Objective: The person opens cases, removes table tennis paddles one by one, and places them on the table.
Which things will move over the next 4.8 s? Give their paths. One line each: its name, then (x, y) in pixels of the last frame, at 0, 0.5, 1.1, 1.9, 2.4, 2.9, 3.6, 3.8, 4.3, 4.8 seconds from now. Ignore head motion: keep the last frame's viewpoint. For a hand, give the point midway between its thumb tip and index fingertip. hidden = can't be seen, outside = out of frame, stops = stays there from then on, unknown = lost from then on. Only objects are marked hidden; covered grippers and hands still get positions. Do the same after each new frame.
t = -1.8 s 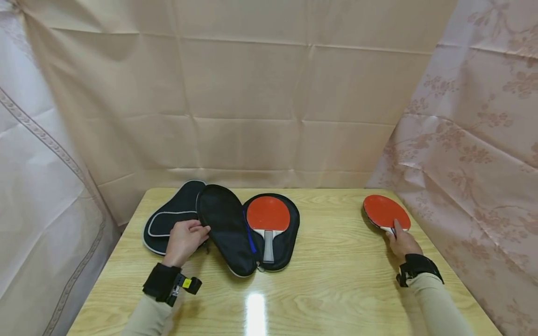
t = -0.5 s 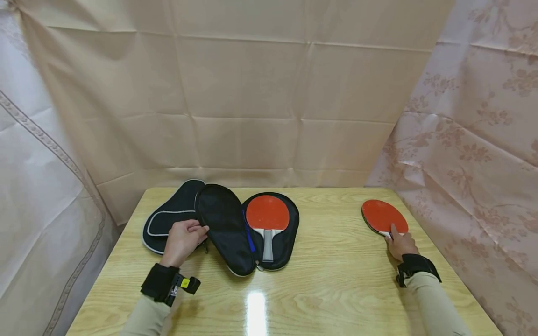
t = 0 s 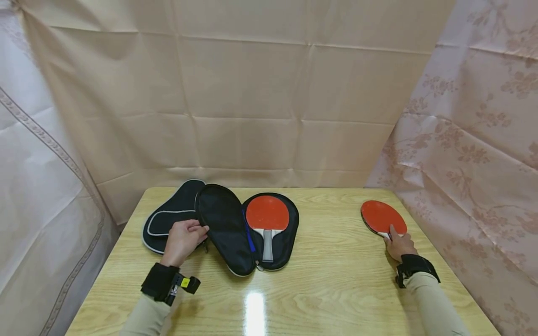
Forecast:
red table tennis paddle: (267, 217) (267, 217) (267, 217) (267, 216) (268, 215) (267, 213) (296, 199) (312, 200) (337, 208) (339, 213)
right hand: (390, 231) (380, 222) (291, 219) (265, 234) (269, 231) (272, 228) (300, 214) (316, 215) (341, 220) (344, 225)

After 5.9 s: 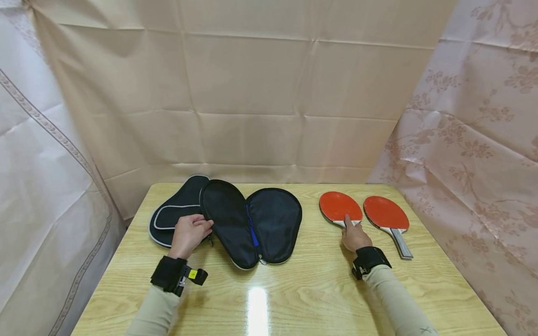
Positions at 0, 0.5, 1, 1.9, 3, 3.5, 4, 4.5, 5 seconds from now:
blue paddle case: (251, 224) (251, 224) (252, 224) (251, 224) (251, 224) (253, 218) (253, 221) (259, 218) (263, 214)
right hand: (346, 222) (346, 223) (348, 223) (347, 224) (313, 208) (227, 223) (219, 235) (231, 225) (264, 206)

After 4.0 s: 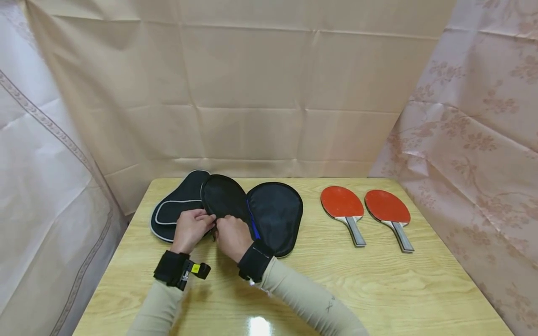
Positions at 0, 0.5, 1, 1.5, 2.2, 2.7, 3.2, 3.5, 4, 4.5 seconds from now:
blue paddle case: (254, 217) (261, 214) (264, 209) (277, 209) (279, 212) (279, 212) (280, 211) (280, 209) (279, 207) (279, 202)
left hand: (215, 216) (218, 209) (219, 214) (224, 214) (227, 215) (244, 218) (278, 221) (288, 230) (288, 229) (288, 222)
right hand: (220, 230) (232, 220) (265, 202) (294, 209) (300, 222) (299, 222) (301, 222) (304, 219) stops

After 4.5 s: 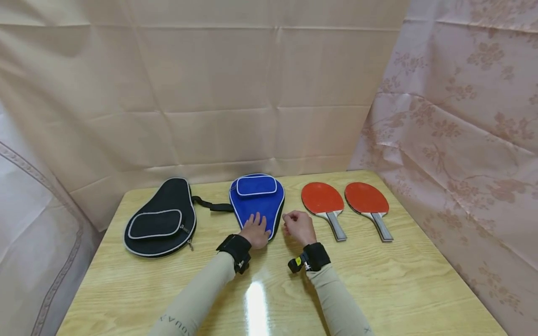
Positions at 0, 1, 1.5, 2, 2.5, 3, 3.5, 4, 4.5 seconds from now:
black paddle case: (163, 219) (163, 219) (163, 219) (163, 219) (164, 217) (164, 217) (169, 220) (183, 229) (193, 231)
left hand: (268, 224) (266, 224) (235, 224) (194, 226) (165, 235) (165, 234) (175, 229) (189, 229) (201, 228)
right hand: (284, 217) (275, 222) (245, 227) (205, 243) (194, 243) (194, 244) (201, 249) (222, 253) (233, 249)

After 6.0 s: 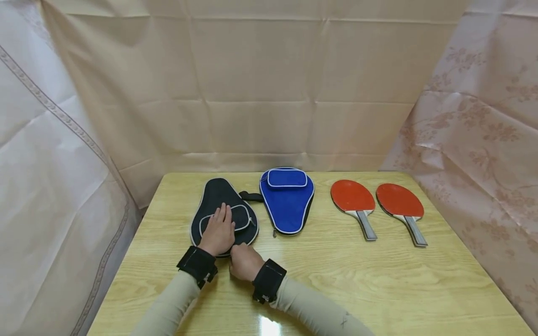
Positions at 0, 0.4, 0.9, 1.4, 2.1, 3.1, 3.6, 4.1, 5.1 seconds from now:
right hand: (235, 263) (235, 264) (239, 263) (261, 246) (265, 242) (241, 259) stops

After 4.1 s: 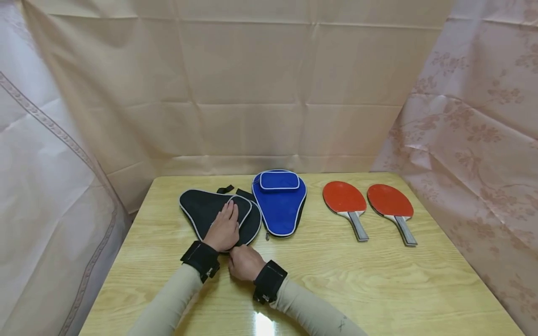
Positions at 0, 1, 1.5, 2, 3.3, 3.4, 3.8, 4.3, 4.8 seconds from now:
left hand: (238, 214) (238, 214) (237, 215) (231, 212) (212, 219) (212, 219) unknown
right hand: (233, 262) (232, 262) (231, 263) (229, 269) (255, 254) (252, 255) (239, 263) (225, 266) (226, 264)

